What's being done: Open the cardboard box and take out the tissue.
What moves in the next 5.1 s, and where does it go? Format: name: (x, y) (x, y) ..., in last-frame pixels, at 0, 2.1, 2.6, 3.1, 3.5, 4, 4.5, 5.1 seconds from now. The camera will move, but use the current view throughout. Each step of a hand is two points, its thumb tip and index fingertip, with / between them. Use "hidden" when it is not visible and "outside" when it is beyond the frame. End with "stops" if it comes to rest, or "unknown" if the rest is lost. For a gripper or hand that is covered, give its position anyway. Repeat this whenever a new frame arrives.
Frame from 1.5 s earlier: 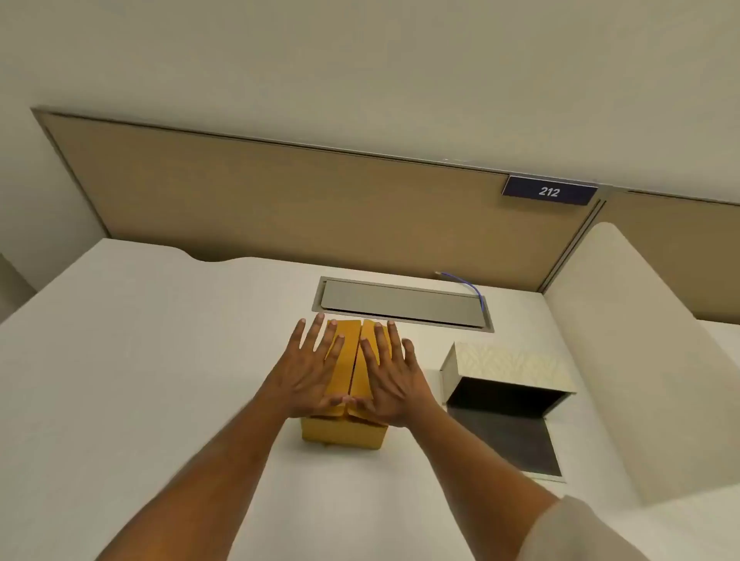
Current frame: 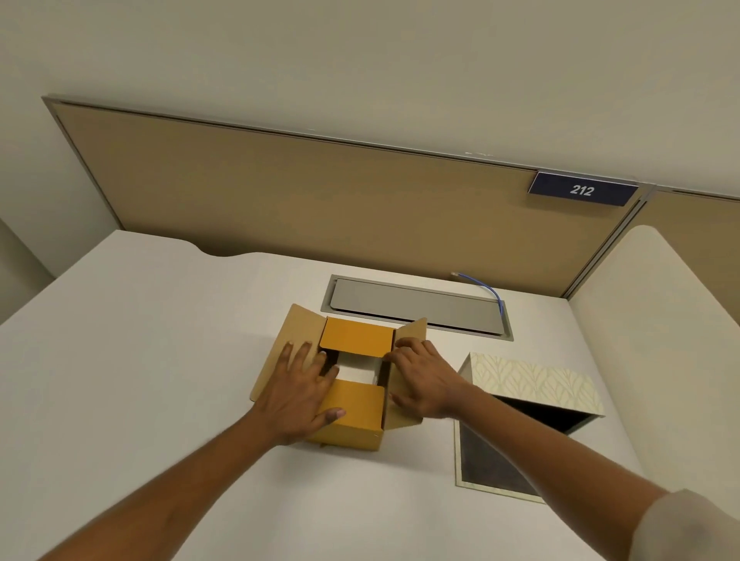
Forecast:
stack of white tissues: (357, 369) (357, 369) (353, 376) (354, 372) (356, 373) (354, 369) (358, 360) (389, 346)
left hand: (344, 408)/(329, 373) (352, 402)/(324, 368) (362, 407)/(325, 393) (363, 398)/(340, 392) (364, 398)/(341, 389) (360, 397)/(330, 371) (360, 379)/(325, 356) (344, 353)/(327, 337)
right hand: (388, 394)/(388, 358) (362, 369)/(331, 350) unknown

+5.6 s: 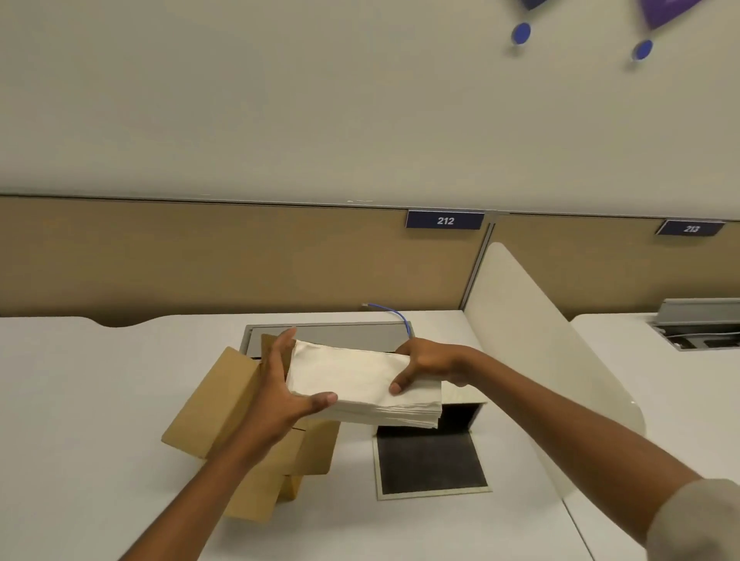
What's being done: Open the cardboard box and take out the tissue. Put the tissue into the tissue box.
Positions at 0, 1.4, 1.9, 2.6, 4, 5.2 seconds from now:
stack of white tissues: (363, 384) (442, 433) (451, 432) (454, 437) (466, 428) (464, 429)
left hand: (339, 395)/(299, 328) (411, 461)/(387, 421) (423, 486)/(413, 433) (409, 487)/(415, 421) (417, 484)/(421, 424) (404, 496)/(409, 459)
right hand: (392, 394)/(391, 384) (451, 447)/(447, 422) (449, 460)/(446, 428) (470, 486)/(440, 424) (467, 479)/(444, 425) (470, 500)/(450, 463)

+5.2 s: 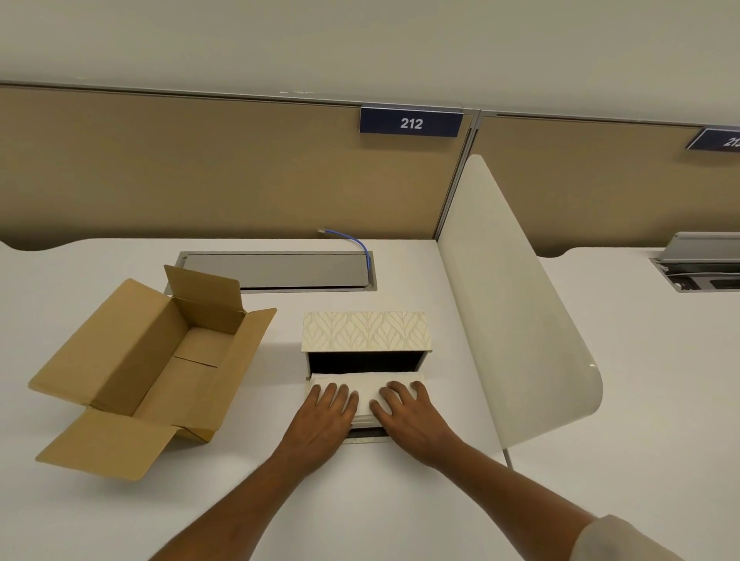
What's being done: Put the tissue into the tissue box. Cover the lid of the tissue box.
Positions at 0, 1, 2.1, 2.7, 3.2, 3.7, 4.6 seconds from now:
stack of white tissues: (364, 397) (394, 420) (394, 420) hidden hidden hidden hidden
cream patterned tissue box: (365, 346) (368, 351) (372, 382) (369, 397) (369, 397) (370, 396) (373, 387)
left hand: (330, 442)/(341, 405) (363, 376)/(357, 336) (360, 428)/(357, 379) (375, 427)/(352, 382) (331, 455)/(354, 394) (325, 442)/(346, 400) (338, 427)/(359, 372)
right hand: (402, 449)/(385, 410) (380, 443)/(386, 430) (390, 485)/(395, 466) (379, 436)/(399, 387) (406, 425)/(398, 405) (404, 420)/(394, 396) (391, 411)/(385, 386)

